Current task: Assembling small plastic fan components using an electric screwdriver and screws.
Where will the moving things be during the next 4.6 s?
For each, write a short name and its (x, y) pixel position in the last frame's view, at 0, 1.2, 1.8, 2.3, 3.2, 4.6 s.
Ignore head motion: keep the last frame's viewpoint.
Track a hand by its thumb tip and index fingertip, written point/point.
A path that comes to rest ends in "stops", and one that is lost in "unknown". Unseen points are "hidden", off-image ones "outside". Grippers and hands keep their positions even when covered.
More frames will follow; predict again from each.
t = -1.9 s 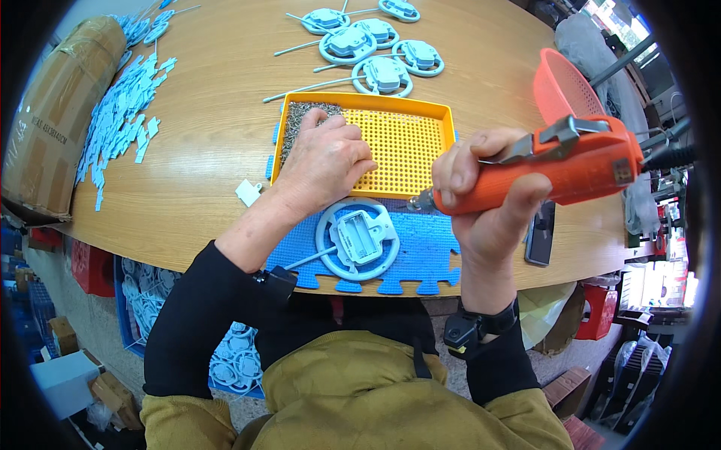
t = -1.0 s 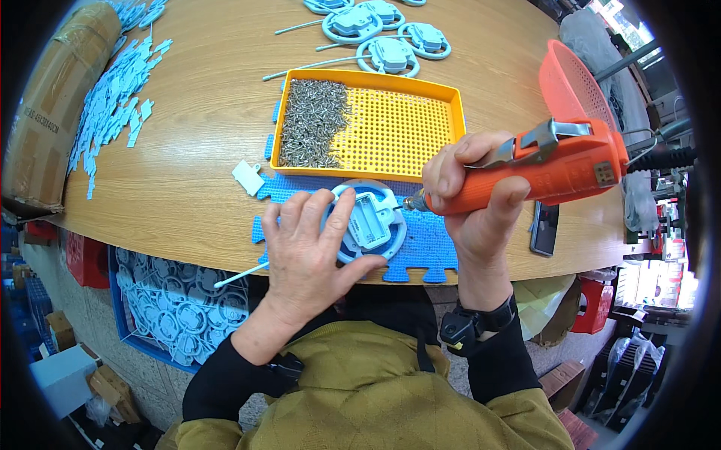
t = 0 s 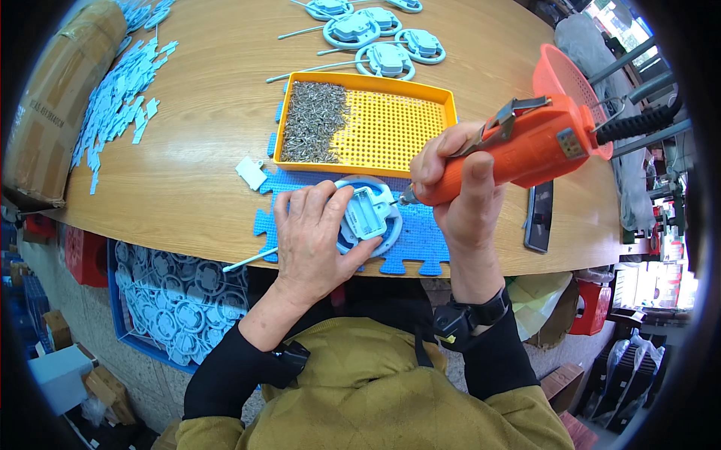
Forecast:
orange electric screwdriver: (513, 152) (504, 141) (519, 136) (541, 161) (588, 151) (588, 151)
right hand: (477, 161)/(444, 146) (464, 146)/(431, 130) (506, 145)/(452, 123) (580, 187)/(500, 128) (453, 258)/(448, 245) (416, 247)/(403, 248)

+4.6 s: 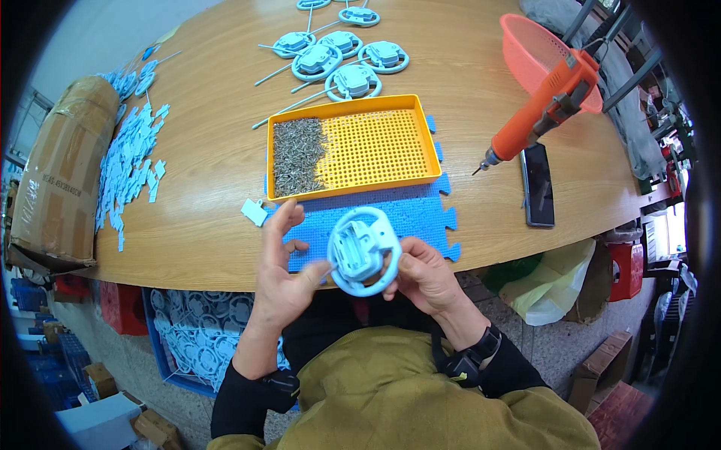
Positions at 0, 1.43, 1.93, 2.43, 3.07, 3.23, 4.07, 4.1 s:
orange electric screwdriver: (541, 109) (463, 161) (456, 157) (505, 153) (460, 134) (508, 140) (551, 137) (551, 137)
light blue plastic wheel assembly with rod: (364, 251) (366, 233) (367, 234) (366, 236) stops
left hand: (328, 253)/(301, 211) (371, 259)/(351, 210) (374, 260)/(356, 209) (374, 267)/(356, 216) (372, 268)/(361, 214) (372, 265)/(361, 212) (374, 275)/(352, 222) (372, 275)/(350, 222)
right hand: (405, 250)/(393, 252) (411, 176)/(414, 164) (385, 181)/(403, 170) (529, 170)/(465, 122) (429, 131)/(400, 124) (510, 152)/(463, 110) (492, 258)/(502, 225) (469, 260)/(472, 232)

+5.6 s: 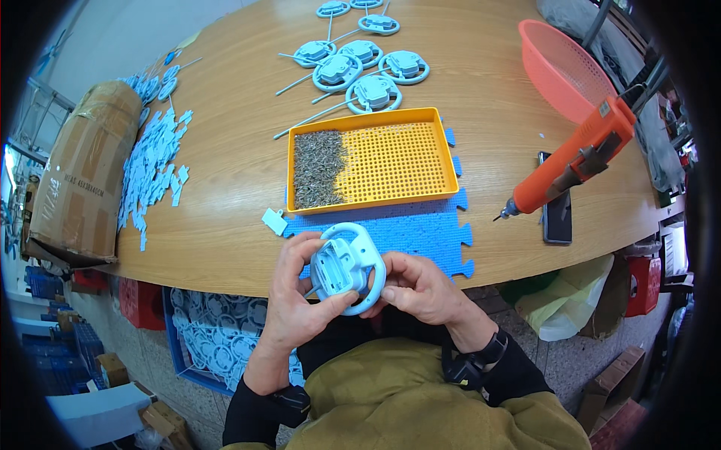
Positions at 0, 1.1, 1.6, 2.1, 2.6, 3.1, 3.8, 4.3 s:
orange electric screwdriver: (569, 160) (569, 160) (569, 160) (569, 160) (569, 160) (569, 160) (569, 160) (544, 170)
light blue plastic wheel assembly with rod: (346, 268) (310, 299) (284, 243) (296, 219) (318, 211) (350, 207) (363, 266) (374, 264)
left hand: (352, 295)/(325, 244) (320, 324)/(281, 283) (290, 275)/(263, 215) (296, 250)/(274, 205) (335, 241)/(339, 215) (337, 238)/(362, 217) (382, 286)/(361, 240) (388, 284)/(351, 250)
right hand: (382, 289)/(367, 283) (362, 309)/(337, 276) (320, 259)/(307, 233) (332, 233)/(312, 204) (346, 236)/(338, 209) (366, 227)/(348, 206) (640, 182)/(634, 137) (533, 196)/(501, 140)

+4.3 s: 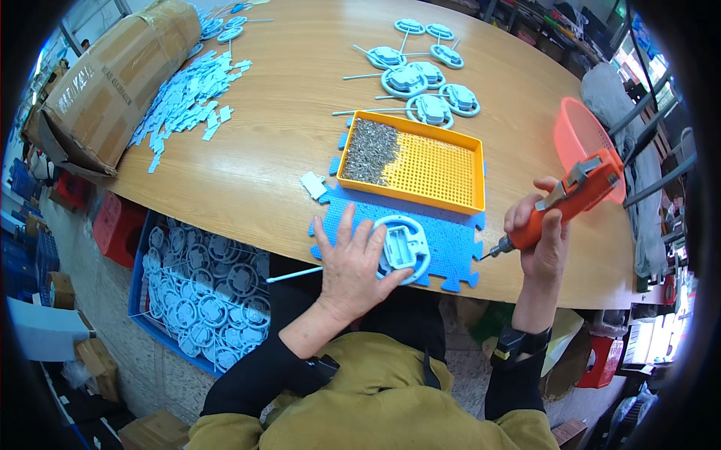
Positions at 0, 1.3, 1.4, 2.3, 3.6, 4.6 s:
orange electric screwdriver: (563, 202) (497, 142) (498, 144) (501, 151) (525, 174) (539, 168)
left hand: (404, 271)/(382, 229) (367, 219)/(361, 212) (371, 217)/(363, 206) (370, 208)/(362, 202) (396, 257)/(394, 245) (401, 253)/(398, 245)
right hand: (555, 214)/(536, 175) (470, 157)/(465, 142) (468, 160)/(462, 144) (471, 165)/(466, 151) (537, 211)/(481, 169) (566, 211)/(491, 161)

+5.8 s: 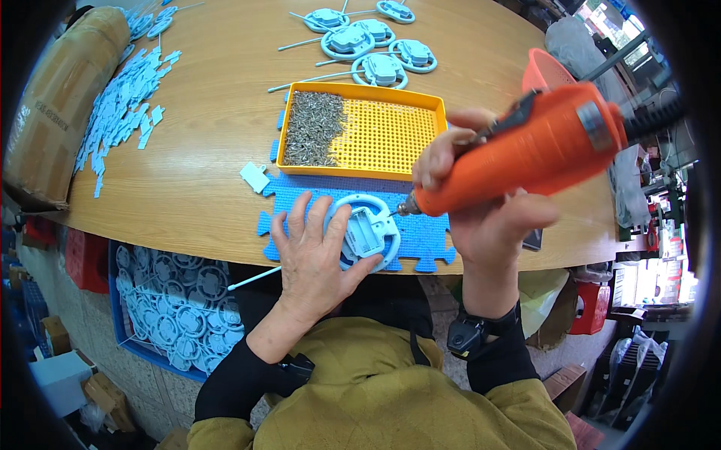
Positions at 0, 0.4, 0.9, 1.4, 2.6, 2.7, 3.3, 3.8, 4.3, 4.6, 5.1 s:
orange electric screwdriver: (518, 155) (518, 170) (506, 171) (496, 172) (397, 115) (395, 119) (388, 133) (444, 142) (493, 156) (506, 175) (497, 174)
left hand: (371, 261)/(347, 209) (369, 257)/(350, 211) (368, 258)/(349, 211) (369, 257)/(349, 211) (345, 273)/(314, 233) (344, 272)/(312, 234) (299, 229)/(294, 211) (331, 232)/(325, 224) (347, 234)/(340, 228) (375, 231)/(366, 224) (383, 242)/(372, 235)
right hand: (568, 208)/(449, 115) (483, 174)/(456, 155) (465, 178)/(445, 158) (433, 184)/(432, 167) (356, 135)/(343, 123) (348, 146)/(339, 130) (330, 161)/(326, 146) (403, 182)/(371, 146) (493, 198)/(418, 164) (506, 199)/(456, 171) (509, 197)/(458, 170)

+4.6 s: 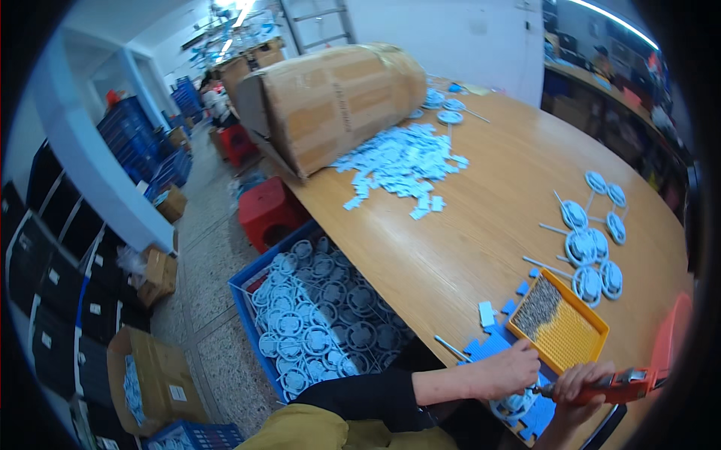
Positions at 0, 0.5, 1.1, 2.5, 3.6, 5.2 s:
orange electric screwdriver: (608, 388) (606, 386) (608, 385) (608, 360) (588, 330) (626, 408)
left hand: (522, 390)/(522, 383) (519, 399)/(518, 391) (523, 391)/(522, 382) (504, 408)/(528, 372) (493, 413)/(500, 371) (530, 400)/(540, 397)
right hand: (601, 399)/(591, 377) (603, 398)/(592, 377) (606, 392)/(595, 374) (580, 354)/(582, 349) (558, 325)/(560, 318) unknown

